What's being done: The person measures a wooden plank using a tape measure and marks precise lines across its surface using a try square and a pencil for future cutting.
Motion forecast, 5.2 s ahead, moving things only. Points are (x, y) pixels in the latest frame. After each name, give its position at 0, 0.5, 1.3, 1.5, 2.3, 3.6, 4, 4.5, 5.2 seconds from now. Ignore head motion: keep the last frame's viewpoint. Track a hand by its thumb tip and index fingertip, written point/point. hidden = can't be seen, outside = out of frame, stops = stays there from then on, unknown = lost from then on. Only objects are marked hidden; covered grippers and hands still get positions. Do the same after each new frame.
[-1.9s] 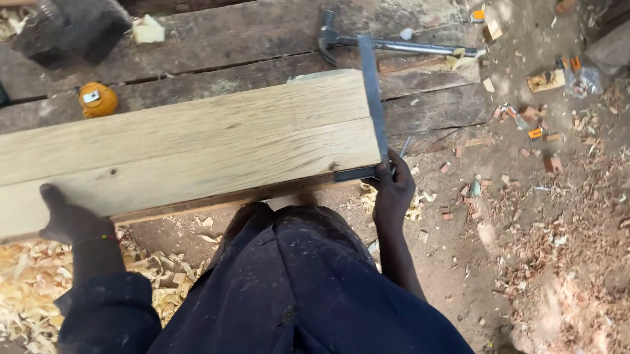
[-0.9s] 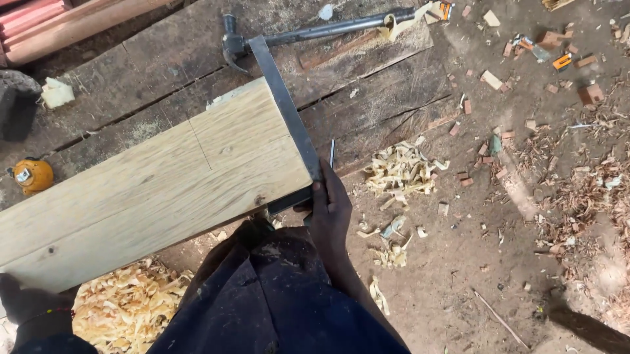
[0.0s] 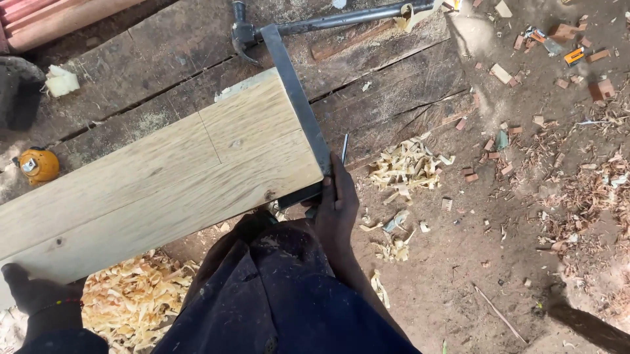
metal try square: (302, 110) (302, 110) (303, 111) (301, 112) (306, 111) (307, 153) (220, 160) (210, 158) (209, 158)
silver pencil: (345, 148) (344, 149) (346, 147) (346, 150) (349, 149) (336, 193) (321, 212) (301, 238) (254, 179)
long pale wooden plank: (162, 182) (161, 182) (162, 181) (162, 182) (165, 179) (93, 220) stops
left hand: (14, 263)/(33, 254) (14, 264)/(31, 250) (14, 262)/(32, 255) (9, 267)/(32, 249) (9, 261)/(30, 268) (169, 229)/(89, 213) (239, 245)/(244, 199) (235, 236)/(237, 190) (235, 236)/(234, 187)
right hand: (329, 180)/(333, 156) (329, 180)/(335, 157) (335, 178)/(338, 155) (333, 180)/(339, 156) (333, 176)/(338, 152) (324, 220)/(331, 206) (254, 218)/(261, 211) (291, 234)/(283, 221) (239, 175)/(242, 173)

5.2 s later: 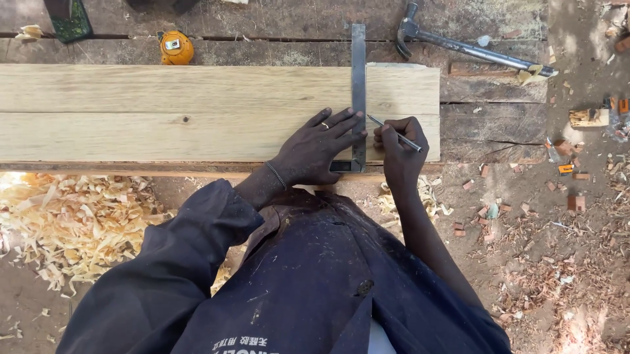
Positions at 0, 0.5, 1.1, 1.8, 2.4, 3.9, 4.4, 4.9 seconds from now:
metal try square: (358, 102) (359, 101) (359, 101) (359, 102) (352, 104) (352, 163) (351, 167) (351, 168)
silver pencil: (395, 133) (395, 131) (391, 158) (427, 152) (474, 157) (380, 186) (366, 176) (354, 176)
left hand: (338, 176)/(365, 134) (338, 176)/(361, 137) (337, 176)/(357, 141) (337, 176)/(357, 139) (328, 151)/(334, 144) (342, 154)/(342, 148) stops
right hand: (386, 124)/(385, 124) (387, 124)/(385, 124) (378, 149)/(379, 151) (391, 139)/(392, 146) (462, 141)/(460, 133) (377, 205)/(383, 195) (368, 192)/(367, 184) (356, 188)/(356, 184)

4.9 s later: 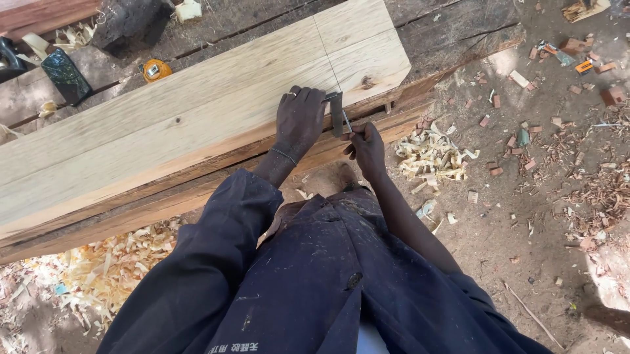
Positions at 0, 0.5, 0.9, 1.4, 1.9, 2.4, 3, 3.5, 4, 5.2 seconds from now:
metal try square: (337, 108) (330, 108) (261, 195) (142, 307) (120, 336) (82, 302) outside outside outside outside
silver pencil: (348, 123) (372, 62) (284, 119) (127, 149) (29, 160) (96, 132) outside outside outside outside
left hand: (325, 100)/(321, 96) (324, 101)/(326, 99) (227, 193)/(224, 197) (152, 292)/(153, 278) (158, 278)/(151, 273) (119, 249)/(117, 245) outside outside outside outside
right hand: (354, 133)/(353, 130) (381, 94)/(379, 82) (293, 128)/(279, 107) (116, 159)/(119, 155) (31, 179)/(35, 180) (96, 146)/(112, 147) outside outside outside outside

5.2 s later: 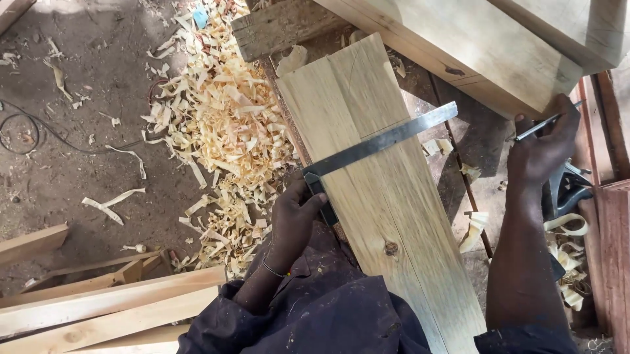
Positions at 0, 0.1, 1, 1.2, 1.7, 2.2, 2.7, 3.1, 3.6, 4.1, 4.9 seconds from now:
metal try square: (369, 147) (368, 145) (370, 143) (368, 143) (364, 148) (362, 147) (360, 148) (362, 149) (374, 140) (376, 140) (258, 194)
silver pencil: (546, 122) (547, 122) (549, 121) (562, 120) (403, 126) (396, 122) (391, 120) (394, 118) (336, 146) (337, 144) (322, 231)
left hand: (324, 196)/(323, 187) (322, 195)/(323, 186) (322, 193)/(325, 190) (322, 192)/(325, 190) (325, 188)/(324, 184) (322, 189)/(322, 183) (322, 189)/(322, 185) (320, 190)/(321, 187) (319, 188)/(319, 186) (320, 190)/(320, 188) (302, 211)/(290, 209)
right hand: (520, 107)/(561, 95) (519, 117)/(557, 97) (521, 118)/(557, 96) (546, 102)/(573, 88) (381, 121)/(370, 130) (375, 120)/(366, 130) (367, 119)/(363, 132) (372, 119)/(365, 134) (319, 144)/(327, 150) (313, 148)/(317, 152) (305, 223)/(308, 217)

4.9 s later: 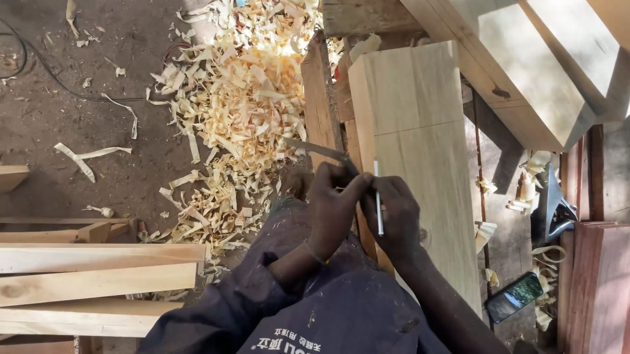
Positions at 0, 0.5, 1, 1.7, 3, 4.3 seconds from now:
metal try square: (325, 151) (367, 143) (367, 143) (359, 146) (361, 144) (355, 143)
silver pencil: (378, 199) (399, 194) (406, 198) (398, 192) (474, 149) (468, 151)
left hand: (369, 174)/(348, 174) (394, 165)/(375, 144) (393, 162)/(369, 142) (387, 161)/(365, 142) stops
right hand: (363, 188)/(366, 184) (388, 182)/(393, 184) (394, 178)/(395, 182) (392, 179)/(390, 180) (452, 136)/(461, 144) (441, 138)/(456, 141)

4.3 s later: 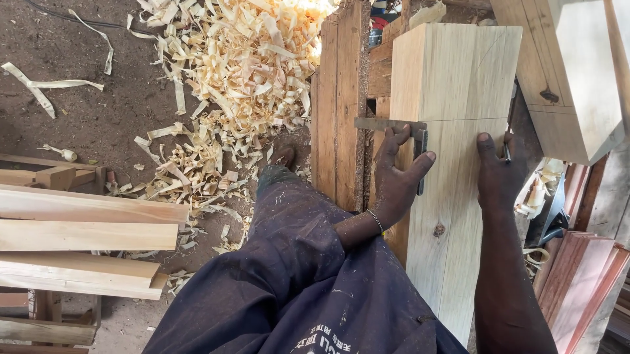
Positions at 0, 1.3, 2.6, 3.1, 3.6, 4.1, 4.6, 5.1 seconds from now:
metal try square: (400, 126) (396, 127) (387, 125) (395, 126) (396, 126) (391, 125) (396, 125) (402, 128)
silver pencil: (507, 152) (522, 141) (381, 95) (404, 70) (404, 46) (404, 32) (498, 66) (479, 45)
right hand: (482, 134)/(494, 140) (508, 122)/(512, 115) (378, 113)/(405, 115) (407, 81)/(437, 104) (395, 58)/(409, 73) (404, 40)/(428, 64) (475, 66)/(468, 69) (462, 41)/(456, 49)

